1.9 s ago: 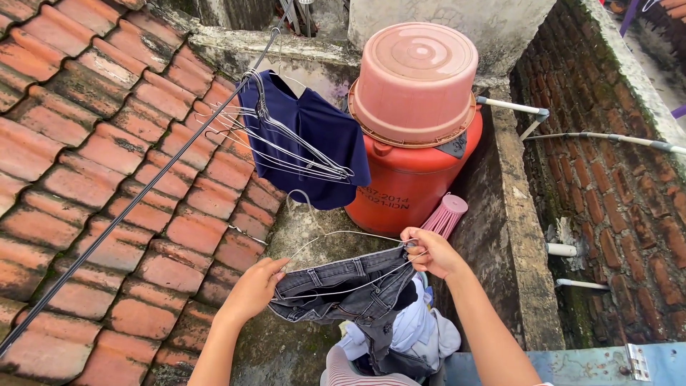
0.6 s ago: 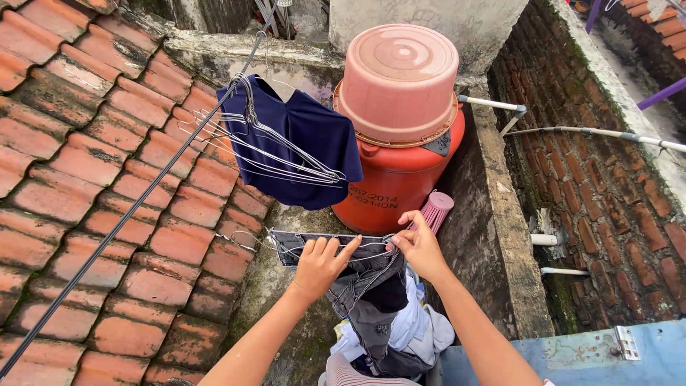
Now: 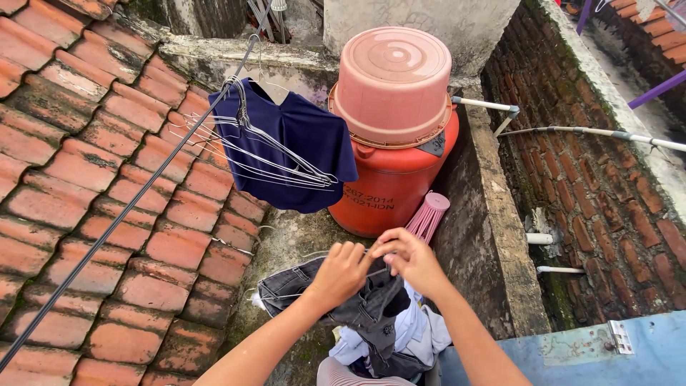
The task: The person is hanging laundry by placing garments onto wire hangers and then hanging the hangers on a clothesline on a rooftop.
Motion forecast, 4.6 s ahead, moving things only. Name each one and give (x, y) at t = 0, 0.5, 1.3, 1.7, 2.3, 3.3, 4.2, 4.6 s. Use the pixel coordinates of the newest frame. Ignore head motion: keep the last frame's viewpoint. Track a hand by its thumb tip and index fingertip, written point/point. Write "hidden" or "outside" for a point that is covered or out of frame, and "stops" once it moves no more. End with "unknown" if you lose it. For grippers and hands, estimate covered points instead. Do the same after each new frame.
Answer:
gray denim jeans: (359, 306) (344, 312) (333, 250) (288, 246) (369, 245) (317, 193) (276, 192) (286, 196)
white wire hanger: (313, 272) (311, 263) (343, 191) (273, 186) (400, 173) (321, 140) (268, 141) (273, 139)
bunch of silver wire hangers: (255, 148) (255, 148) (255, 148) (255, 148) (255, 148) (203, 205) (224, 208) (238, 200)
left hand: (366, 268)/(374, 250) (361, 277)/(384, 247) (274, 277)/(251, 244) (253, 262)/(259, 262) (254, 200)/(264, 194) (210, 168)/(215, 171) (224, 179)/(229, 179) (231, 173)/(238, 173)
right hand: (386, 257)/(382, 238) (372, 272)/(376, 284) (432, 218)/(429, 239) (339, 199)/(344, 219) (485, 215)/(481, 237) (381, 155)/(378, 173) (307, 157)/(305, 170) (312, 151)/(311, 167)

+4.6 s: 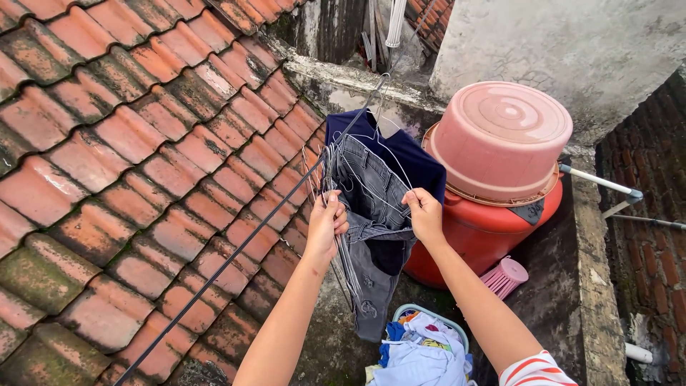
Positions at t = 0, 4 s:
gray denim jeans: (372, 225) outside
white wire hanger: (375, 169) outside
left hand: (333, 192)/(337, 194) outside
right hand: (408, 190)/(403, 204) outside

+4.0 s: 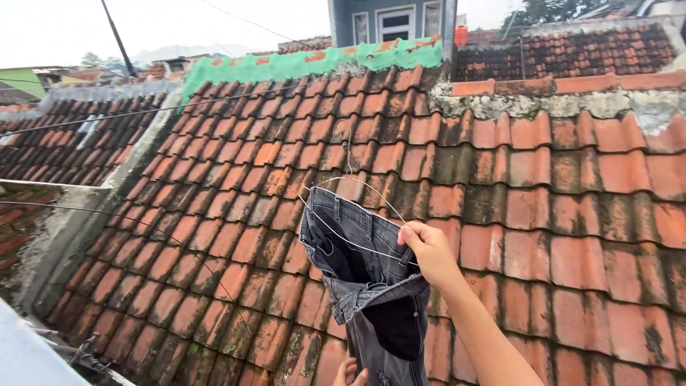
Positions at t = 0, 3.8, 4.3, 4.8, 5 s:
left hand: (368, 363)/(358, 360) outside outside outside unknown
right hand: (404, 227)/(402, 248) outside outside unknown

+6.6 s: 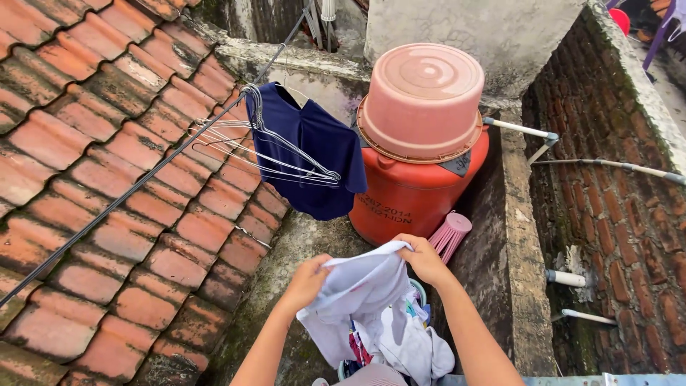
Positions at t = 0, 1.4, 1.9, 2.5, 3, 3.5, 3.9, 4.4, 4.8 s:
white long-sleeved top: (354, 295) (386, 262) (391, 272) (369, 279) (365, 268) (368, 254) (355, 275) (317, 302) (275, 313)
left hand: (331, 267)/(339, 266) (328, 244)/(339, 229) (349, 254)/(374, 242) (339, 248)/(348, 253) (334, 243)/(342, 244) (322, 254)/(321, 260) (310, 251)/(313, 245) (304, 274)/(306, 274) (267, 287)/(267, 292)
right hand: (398, 251)/(388, 250) (452, 234)/(449, 209) (442, 233)/(445, 213) (451, 246)/(434, 232) (410, 244)/(406, 235) (417, 264)/(412, 268) (407, 255)/(388, 251) (328, 196)/(316, 199) (288, 150)/(279, 143)

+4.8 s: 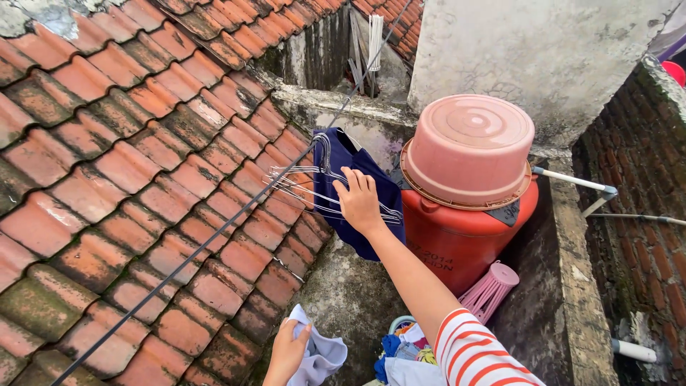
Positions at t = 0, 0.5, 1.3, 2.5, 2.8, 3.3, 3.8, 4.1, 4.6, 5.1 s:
white long-sleeved top: (316, 352) (312, 339) (327, 333) (359, 316) (366, 320) (385, 332) (401, 333) (388, 325) (373, 298) (390, 311)
black wire hanger: hidden (332, 213) (321, 224) (459, 306) (483, 337) (467, 335) (472, 329) (471, 321) (462, 329) (428, 293)
left hand: (310, 323)/(308, 328) (304, 324)/(297, 331) (317, 331)/(317, 331) (343, 296)/(345, 302) (350, 279)/(353, 284) (378, 285)/(385, 290) (399, 295)/(420, 291) (378, 279)/(380, 283) (347, 269)/(360, 268) (411, 291)/(413, 288)
right hand: (343, 189)/(335, 183) (338, 186)/(336, 187) (328, 198)/(315, 189) (471, 303)/(460, 305) (496, 339)/(484, 331) (460, 324)/(450, 320) (465, 302)/(462, 307) (477, 306)/(480, 302) (465, 321)/(466, 314) (423, 298)/(423, 304)

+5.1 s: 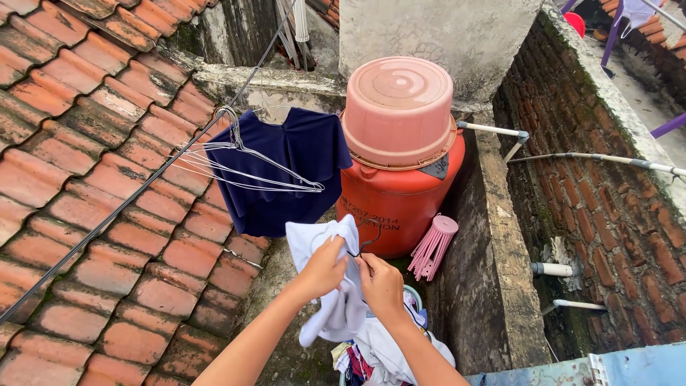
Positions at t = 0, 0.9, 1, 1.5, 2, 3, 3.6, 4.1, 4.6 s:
white long-sleeved top: (330, 279) (331, 295) (330, 294) (324, 310) (359, 292) (355, 288) (348, 280) (399, 285) (422, 275)
black wire hanger: (359, 255) (353, 256) (336, 257) (342, 259) (350, 241) (369, 233) (363, 220) (399, 224) (417, 217)
left hand: (347, 257)/(350, 253) (337, 255)/(327, 260) (328, 260)/(317, 263) (333, 267)/(322, 274) (296, 257)/(309, 246) (305, 245)/(302, 247) (299, 233)/(298, 234) (267, 187)/(257, 182) (275, 155)/(261, 147)
right hand: (360, 261)/(361, 266) (368, 311)/(366, 302) (381, 301)/(383, 294) (364, 273)/(365, 271) (393, 262)/(397, 256) (429, 236)/(430, 233) (425, 249)/(418, 247) (471, 253)/(470, 265) (481, 255)/(479, 264)

